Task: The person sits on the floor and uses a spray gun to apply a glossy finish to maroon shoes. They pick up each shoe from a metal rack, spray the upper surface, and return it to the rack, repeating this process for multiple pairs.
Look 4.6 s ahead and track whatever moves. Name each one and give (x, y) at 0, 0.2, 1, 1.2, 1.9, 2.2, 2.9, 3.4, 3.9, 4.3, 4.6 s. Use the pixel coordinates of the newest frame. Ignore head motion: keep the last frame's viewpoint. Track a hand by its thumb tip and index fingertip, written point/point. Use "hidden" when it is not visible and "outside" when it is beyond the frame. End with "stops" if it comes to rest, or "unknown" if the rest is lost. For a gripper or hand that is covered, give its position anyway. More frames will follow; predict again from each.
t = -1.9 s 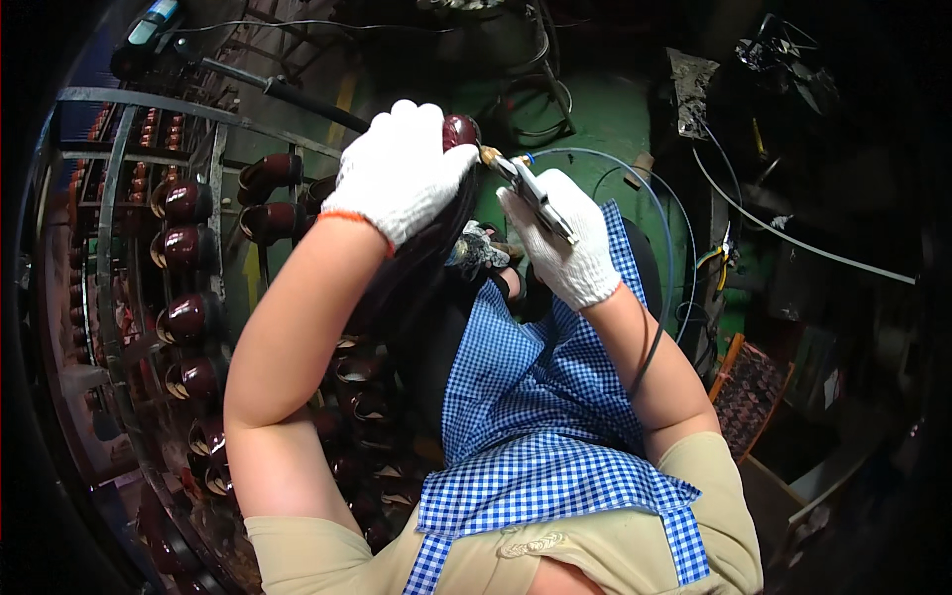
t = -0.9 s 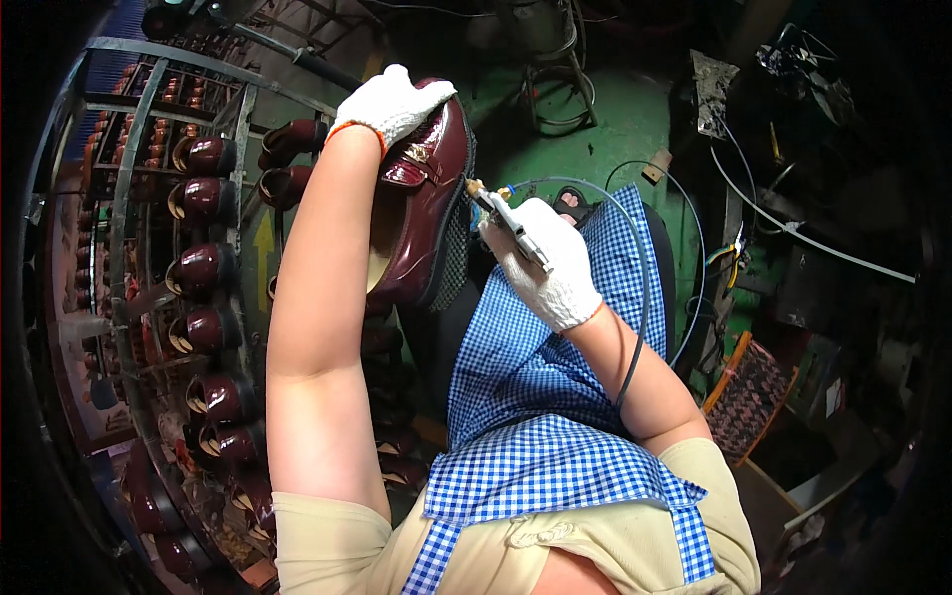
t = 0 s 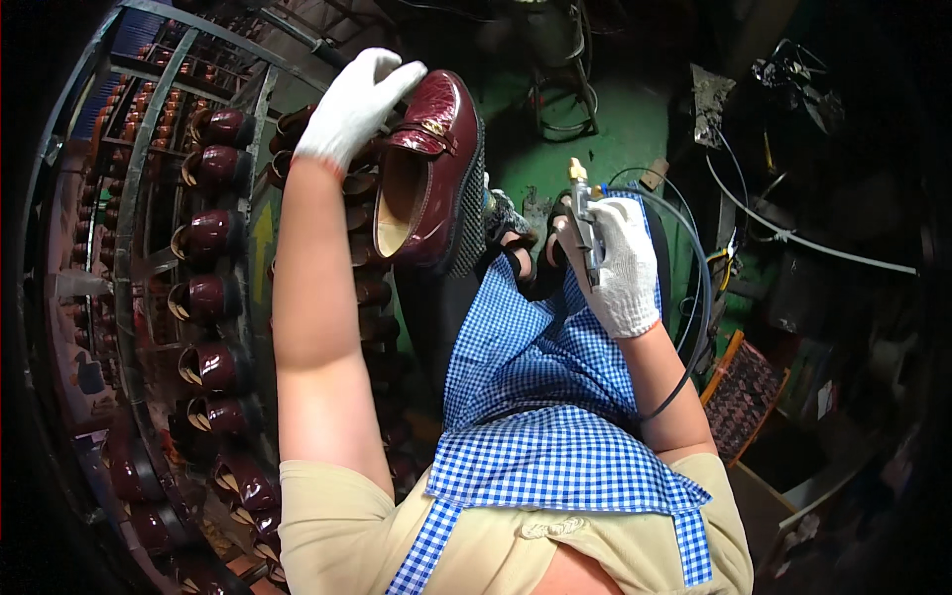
metal spray gun with hose: (585, 220) (579, 208) (530, 203) (549, 201) (533, 216) (556, 233) (518, 273) (521, 288) (567, 288) (587, 225) (560, 164)
glossy maroon loafer: (425, 167) (403, 170) (288, 223) (306, 205) (294, 209) stops
glossy maroon loafer: (290, 272) (290, 272) (290, 272) (290, 272) (358, 211) (421, 172) (428, 182) (428, 180) (442, 169) (456, 157) (464, 151)
black mesh-topped turntable: (470, 208) (470, 208) (470, 208) (470, 208) (470, 208) (470, 208) (470, 208) (472, 210) (487, 193) (492, 217) (478, 185)
left hand: (417, 70)/(397, 74) (385, 223)/(378, 199) (317, 201)/(314, 208) (323, 203)/(303, 201) (419, 288)/(390, 279) (438, 288)/(427, 261) (397, 304)/(398, 289) (403, 305)/(414, 289) (445, 261)/(470, 241) (493, 177)/(521, 133) (494, 102)/(474, 73)
right hand: (565, 234)/(579, 215) (557, 229)/(565, 209) (506, 225)/(524, 216) (523, 221)/(541, 213) (512, 230)/(518, 204) (542, 252)/(549, 227) (499, 290)/(509, 276) (500, 305)/(509, 287) (542, 303)/(554, 292) (561, 233)/(570, 229) (534, 172)/(544, 168)

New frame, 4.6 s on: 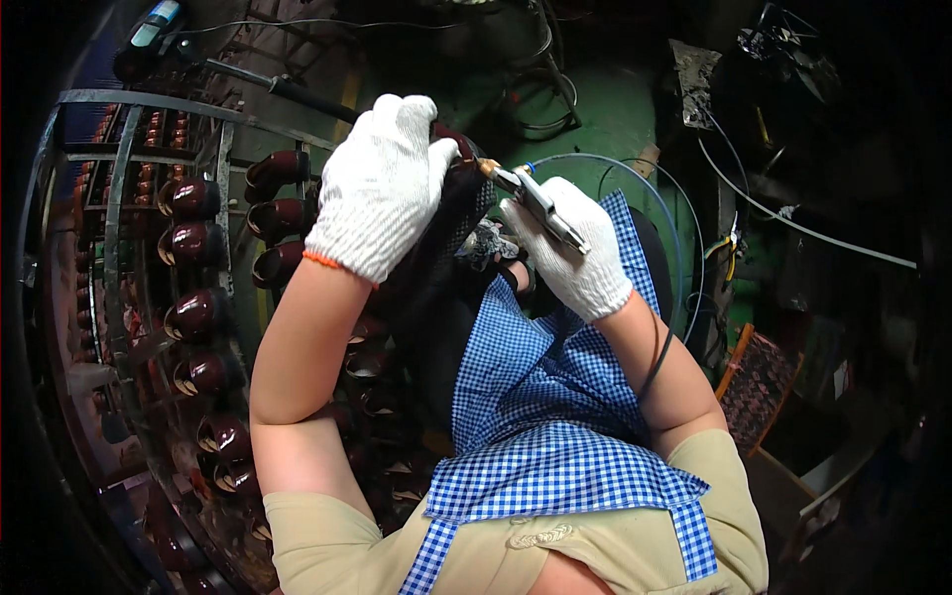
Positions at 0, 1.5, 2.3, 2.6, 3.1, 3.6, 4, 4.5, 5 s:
metal spray gun with hose: (534, 201) (554, 332) (588, 257) (525, 194) (496, 235) (483, 298) (532, 294) (524, 241) (495, 250)
glossy maroon loafer: (424, 208) (395, 257) (413, 233) (412, 226) (400, 240) (400, 232) (402, 231) (369, 267) (288, 315)
black mesh-topped turntable: (454, 223) (443, 226) (438, 247) (436, 256) (441, 277) (443, 235) (433, 241) stops
left hand: (449, 144)/(422, 114) (432, 357)/(461, 319) (500, 228)/(482, 175) (466, 136)/(418, 130) (431, 117)/(375, 121) (428, 112)/(376, 108) (398, 116)/(376, 118) (409, 376)/(381, 368) (315, 299)/(313, 307)
right hand: (505, 216)/(517, 207) (531, 353)/(545, 341) (562, 272)/(574, 261) (501, 209)/(513, 206) (474, 249)/(481, 235) (463, 312)/(470, 298) (510, 317)/(520, 289) (503, 260)/(504, 240) (476, 274)/(489, 259)

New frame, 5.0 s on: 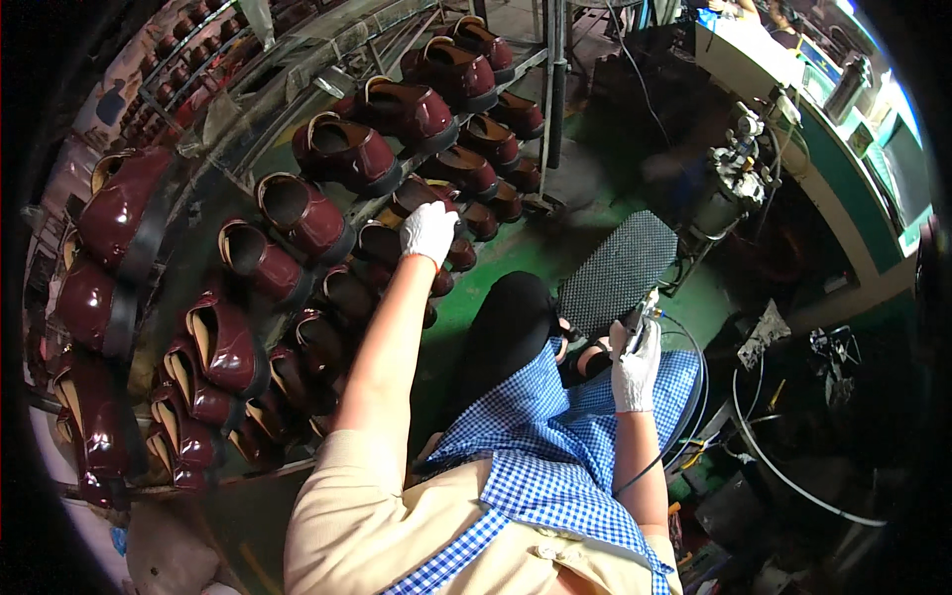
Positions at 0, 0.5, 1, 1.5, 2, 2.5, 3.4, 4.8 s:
metal spray gun with hose: (641, 323) (643, 318) (655, 315) (669, 336) (617, 327) (637, 372) (644, 393) (651, 327)
glossy maroon loafer: (381, 245) (394, 249) (551, 250) (639, 256) (627, 256) (617, 259) (645, 269) (627, 268)
black mesh-topped turntable: (617, 272) (617, 272) (617, 272) (617, 272) (617, 272) (617, 272) (640, 278) (670, 274)
left hand: (456, 215)/(441, 217) (423, 272)/(408, 265) (537, 343)/(526, 325) (585, 328)/(589, 306) (547, 324)/(574, 295) (536, 328)/(571, 321) (601, 326)/(630, 327) (542, 265)/(558, 243)
right hand: (617, 324)/(630, 324) (620, 313)/(631, 318) (634, 315)/(644, 306) (646, 336)/(665, 327) (603, 334)/(611, 331) (620, 377)/(628, 368) (628, 394)/(636, 393) (634, 323)/(649, 313)

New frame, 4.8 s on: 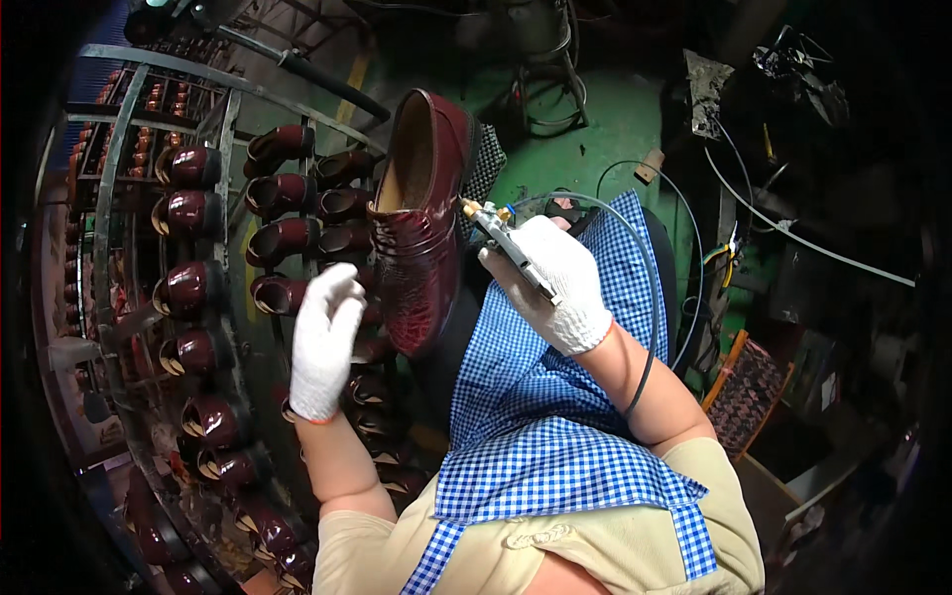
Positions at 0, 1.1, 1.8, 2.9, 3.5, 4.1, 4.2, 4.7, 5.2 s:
metal spray gun with hose: (509, 247) (581, 337) (618, 266) (505, 230) (495, 308) (573, 236) (557, 232) (524, 218) (525, 214)
glossy maroon loafer: (421, 220) (424, 211) (431, 200) (401, 216) (400, 220) (381, 227) (376, 232) (293, 364) (292, 348)
black mesh-topped turntable: (479, 171) (449, 174) hidden (463, 194) stops
left hand: (351, 301)/(348, 265) (447, 323)/(490, 284) (517, 244)/(517, 181) (439, 105)/(380, 103) (426, 105)/(362, 96) (399, 319)/(382, 290) (423, 342)/(399, 320) (354, 376)/(345, 386) (312, 370)/(301, 364)
right hand: (486, 261)/(491, 238) (561, 359)/(572, 346) (597, 279)/(606, 269) (485, 247)/(489, 226) (476, 325)/(489, 309) (545, 260)/(558, 233) (528, 253)/(538, 234) (497, 238)/(513, 227) (502, 233)/(516, 223)

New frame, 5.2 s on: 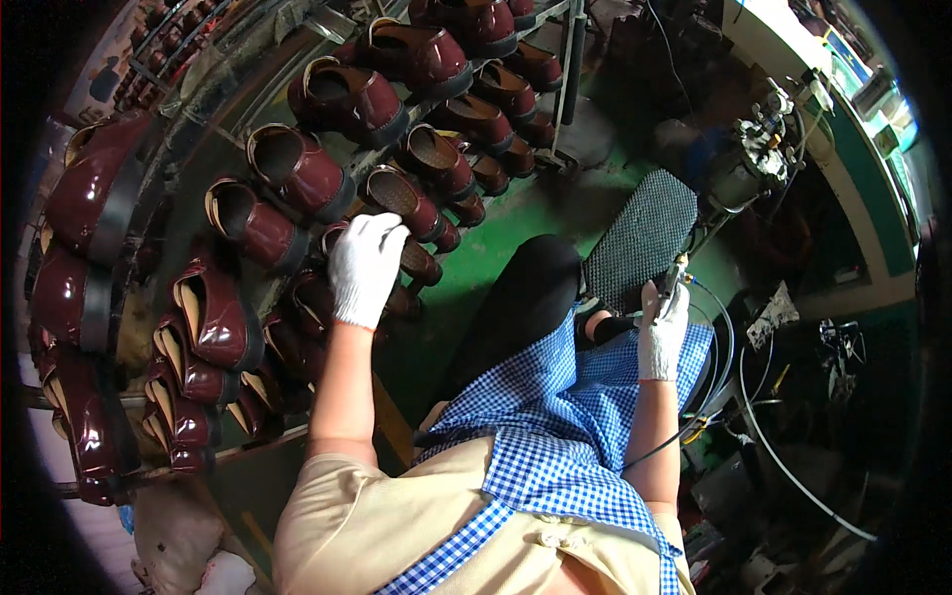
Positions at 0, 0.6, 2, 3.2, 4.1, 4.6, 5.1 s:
metal spray gun with hose: (671, 287) (673, 288) (650, 296) (641, 330) (665, 375) (708, 313) (667, 291)
glossy maroon loafer: (339, 242) (355, 276) (654, 217) (633, 212) (675, 226) (686, 244) (635, 223)
black mesh-topped turntable: (641, 238) (641, 238) (641, 238) (641, 238) (666, 234) (678, 275) (698, 240)
left hand: (402, 232)/(393, 218) (388, 315)/(366, 313) (629, 320)/(629, 304) (550, 282)/(589, 277) (636, 293)/(689, 295) (715, 237)/(728, 211) (563, 202)/(574, 173)
right hand: (648, 284)/(658, 286) (653, 283)/(660, 280) (631, 297)/(638, 287) (624, 332)/(633, 322) (647, 372)/(658, 372) (695, 308)/(700, 306) (650, 289)/(664, 280)

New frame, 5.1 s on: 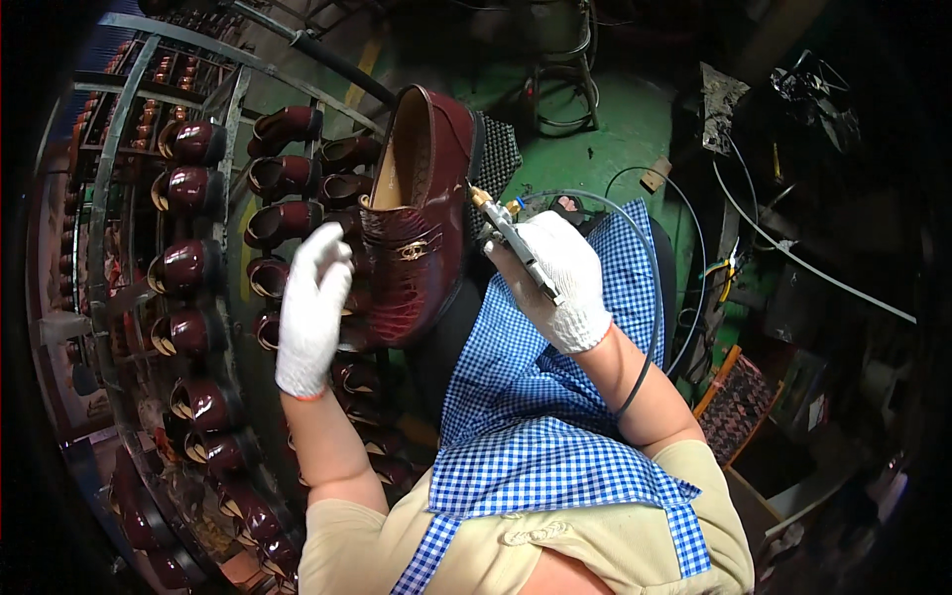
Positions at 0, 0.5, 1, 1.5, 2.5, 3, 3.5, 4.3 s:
metal spray gun with hose: (513, 241) (543, 281) (584, 326) (625, 320) (528, 201) (505, 260) (504, 316) (552, 199)
glossy maroon loafer: (415, 216) (424, 222) (434, 221) (447, 210) (418, 201) (415, 203) (412, 198) (367, 321)
black mesh-topped turntable: (488, 171) (488, 171) (463, 171) (436, 159) (469, 214) (476, 184) stops
left hand: (344, 264)/(338, 225) (408, 336)/(410, 303) (454, 325)/(494, 296) (507, 283)/(544, 222) (481, 100)/(423, 87) (468, 97)/(407, 84) (461, 94)/(407, 84) (423, 430)/(399, 427)
right hand: (493, 255)/(498, 236) (520, 299)/(529, 284) (561, 345)/(574, 333) (602, 334)/(611, 320) (503, 214)/(519, 205) (485, 271)/(495, 252) (498, 322)/(503, 301) (526, 210)/(530, 191)

